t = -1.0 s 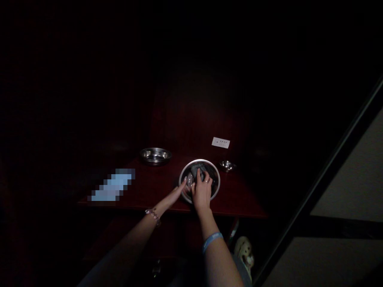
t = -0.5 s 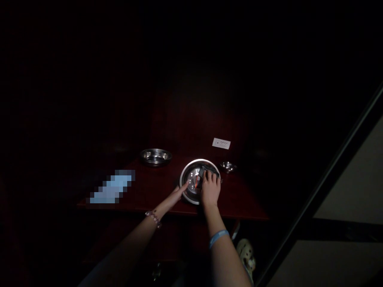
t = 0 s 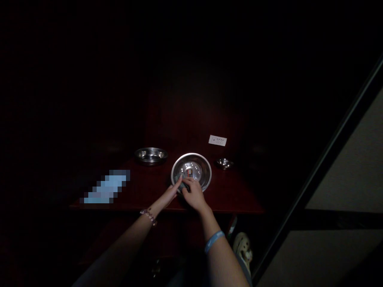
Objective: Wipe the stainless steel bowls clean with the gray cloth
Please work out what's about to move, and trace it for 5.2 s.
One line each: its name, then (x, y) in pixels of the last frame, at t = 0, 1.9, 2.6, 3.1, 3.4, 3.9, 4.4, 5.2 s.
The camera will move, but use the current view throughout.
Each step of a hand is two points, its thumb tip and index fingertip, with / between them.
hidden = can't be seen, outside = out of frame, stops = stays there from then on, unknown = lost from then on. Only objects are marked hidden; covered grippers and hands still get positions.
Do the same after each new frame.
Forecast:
gray cloth: (186, 183) hidden (212, 173) (206, 175) (209, 179) (211, 181) (209, 180) (199, 188)
left hand: (183, 176)/(187, 179) (177, 175)/(184, 176) (181, 180)/(185, 182) (181, 182)/(182, 180) (181, 182)/(182, 180) (183, 181)/(182, 176) (184, 180)/(182, 175) (192, 188)/(192, 180)

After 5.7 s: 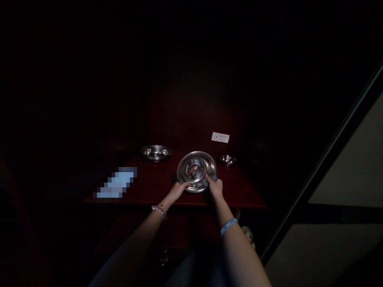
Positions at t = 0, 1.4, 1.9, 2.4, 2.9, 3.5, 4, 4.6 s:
gray cloth: (210, 179) hidden (203, 178) (197, 183) (207, 180) (205, 181) (203, 185) hidden

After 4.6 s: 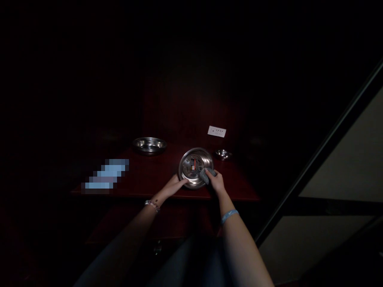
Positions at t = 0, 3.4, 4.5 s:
large stainless steel bowl: (196, 167) (190, 159) (190, 160)

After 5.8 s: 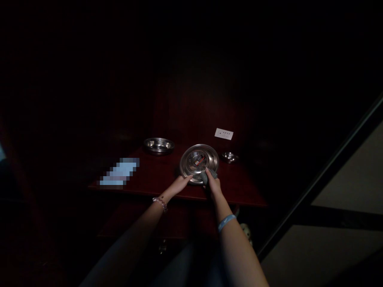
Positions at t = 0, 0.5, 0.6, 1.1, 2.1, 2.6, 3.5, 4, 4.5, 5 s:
large stainless steel bowl: (199, 163) (198, 164) (199, 165) (204, 170) (204, 171) (205, 171) (201, 167) stops
gray cloth: (208, 175) (224, 171) (226, 171) (205, 167) (202, 175) (202, 170) (202, 160) (195, 171) (202, 170) (201, 164)
right hand: (206, 169)/(205, 174) (223, 166)/(220, 167) (225, 167)/(225, 166) (208, 178)/(204, 162) (200, 180)/(198, 179) unknown

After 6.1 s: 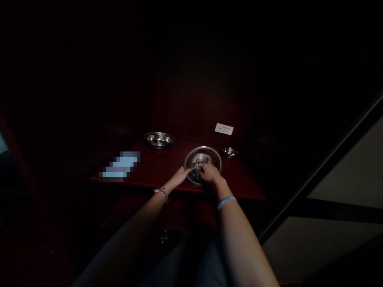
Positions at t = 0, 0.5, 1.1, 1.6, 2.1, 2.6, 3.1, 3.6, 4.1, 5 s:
large stainless steel bowl: (202, 165) (200, 162) (202, 161) (199, 158) stops
gray cloth: (197, 171) (203, 159) (203, 157) (198, 165) (196, 168) (195, 163) (195, 166) (199, 165) (197, 163) (203, 153)
left hand: (193, 168)/(195, 165) (191, 167)/(193, 162) (193, 164)/(192, 161) (190, 160)/(190, 158) stops
right hand: (201, 173)/(197, 170) (206, 163)/(202, 157) (209, 161)/(206, 155) (201, 170)/(200, 164) (204, 163)/(198, 158) (198, 164)/(201, 152) (197, 161)/(197, 164) (203, 164)/(203, 157) (191, 172)/(190, 162) (203, 163)/(198, 155)

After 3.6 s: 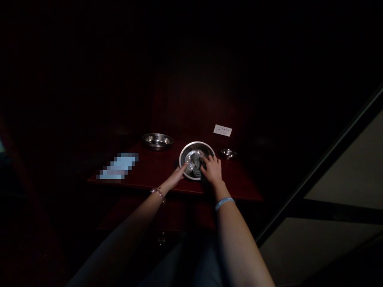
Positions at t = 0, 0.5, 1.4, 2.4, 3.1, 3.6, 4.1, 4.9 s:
large stainless steel bowl: (197, 160) (197, 160) (198, 161) (195, 158) (192, 156) (192, 156) (192, 156) (182, 152)
gray cloth: (197, 166) (195, 164) (202, 154) (201, 162) (188, 165) (185, 170) (186, 171) (187, 160)
left hand: (188, 163)/(189, 162) (188, 162)/(189, 161) (188, 163)/(189, 161) (187, 161)/(186, 158) (183, 160)/(185, 160) (183, 160)/(185, 161) (183, 160)/(185, 160) (177, 159)/(181, 157)
right hand: (202, 166)/(201, 159) (189, 173)/(188, 164) (201, 164)/(196, 156) (194, 170)/(197, 160) (188, 178)/(184, 167) (186, 177)/(181, 163) (186, 178)/(182, 166) (195, 166)/(196, 157)

